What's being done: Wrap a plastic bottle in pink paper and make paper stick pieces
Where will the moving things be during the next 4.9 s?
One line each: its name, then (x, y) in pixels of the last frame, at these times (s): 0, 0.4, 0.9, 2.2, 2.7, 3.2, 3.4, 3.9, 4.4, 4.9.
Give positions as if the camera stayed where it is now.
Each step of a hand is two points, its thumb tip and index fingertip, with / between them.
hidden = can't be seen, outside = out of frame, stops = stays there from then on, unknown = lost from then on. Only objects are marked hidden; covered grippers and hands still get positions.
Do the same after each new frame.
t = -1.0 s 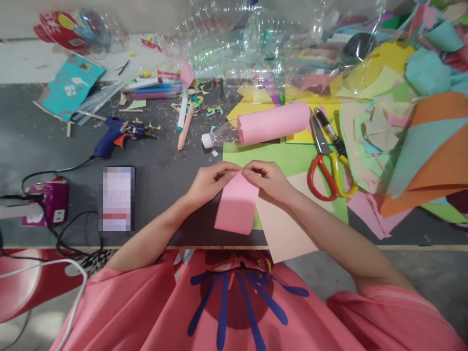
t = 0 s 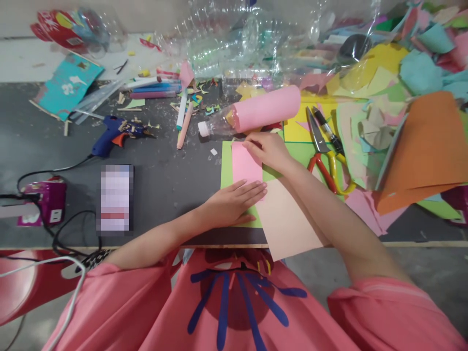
black pen: (328, 131) (328, 131) (328, 131) (352, 91) (288, 156) (273, 166) (266, 184) (263, 181) (262, 183) (263, 176)
left hand: (255, 218)/(265, 193) (259, 229)/(269, 200) (255, 205)/(271, 197) (245, 203)/(241, 168) (244, 206)/(235, 161) (237, 200)/(229, 157) (235, 199)/(229, 157) (237, 199)/(226, 154) stops
right hand: (244, 143)/(244, 149) (243, 141)/(243, 149) (243, 141)/(243, 148) (346, 117)/(337, 98) (289, 133)/(262, 142) (257, 156)/(244, 159) (234, 182)/(233, 181) (235, 179)/(236, 181) (233, 180)/(233, 181) (234, 175)/(231, 174)

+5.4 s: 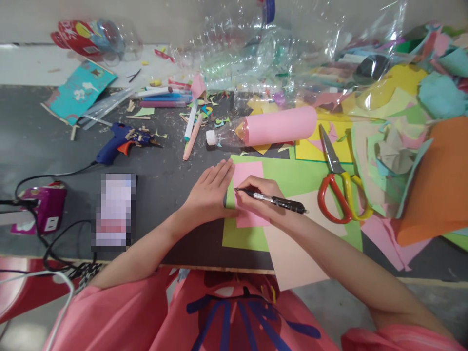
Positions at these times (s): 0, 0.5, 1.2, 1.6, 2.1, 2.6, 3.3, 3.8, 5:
black pen: (271, 199) (270, 199) (274, 192) (270, 195) (270, 194) (272, 192) (271, 192) (272, 189) (299, 167)
right hand: (239, 194)/(239, 196) (240, 193)/(238, 196) (241, 189)/(241, 192) (238, 192)/(237, 194) (240, 189)/(239, 193) (242, 185)/(243, 190) (241, 186)/(242, 191) (243, 183)/(245, 189) (257, 161)/(268, 172)

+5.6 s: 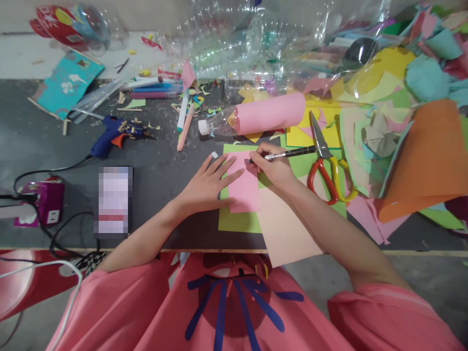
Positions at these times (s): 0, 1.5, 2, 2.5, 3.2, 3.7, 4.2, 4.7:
black pen: (284, 154) (284, 153) (285, 150) (286, 149) (285, 149) (285, 145) (283, 145) (287, 140)
right hand: (246, 152)/(258, 164) (252, 155)/(264, 163) (251, 154)/(263, 162) (252, 154)/(263, 161) (253, 154)/(265, 162) (255, 155)/(265, 161) stops

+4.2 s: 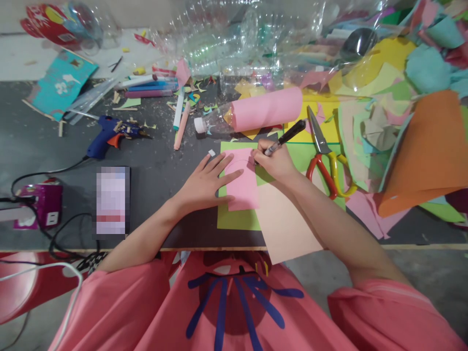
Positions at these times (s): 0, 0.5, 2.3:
left hand: (233, 198)/(243, 172) (233, 198)/(241, 176) (237, 201)/(244, 161)
right hand: (253, 153)/(265, 159) (255, 152)/(265, 159) (296, 146)/(267, 143)

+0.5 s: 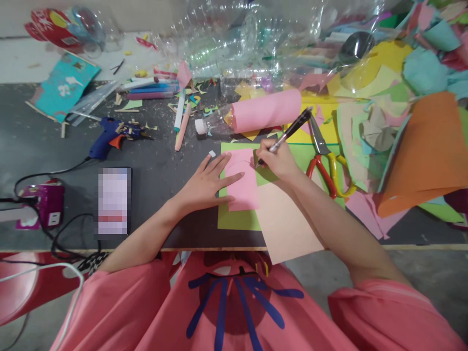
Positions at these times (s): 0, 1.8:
left hand: (233, 198)/(242, 176) (237, 201)/(244, 162)
right hand: (255, 153)/(265, 159) (296, 147)/(267, 144)

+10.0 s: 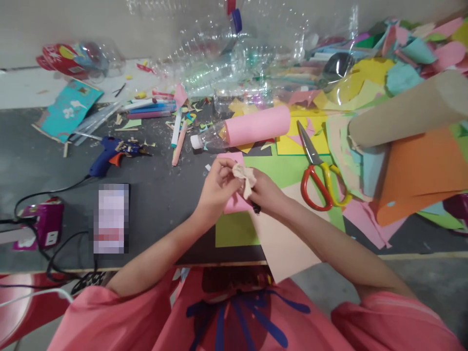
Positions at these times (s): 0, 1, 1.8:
red and yellow scissors: (317, 169) hidden (340, 171)
left hand: (249, 180)/(232, 173) (235, 191)/(238, 180) (231, 188)/(222, 163)

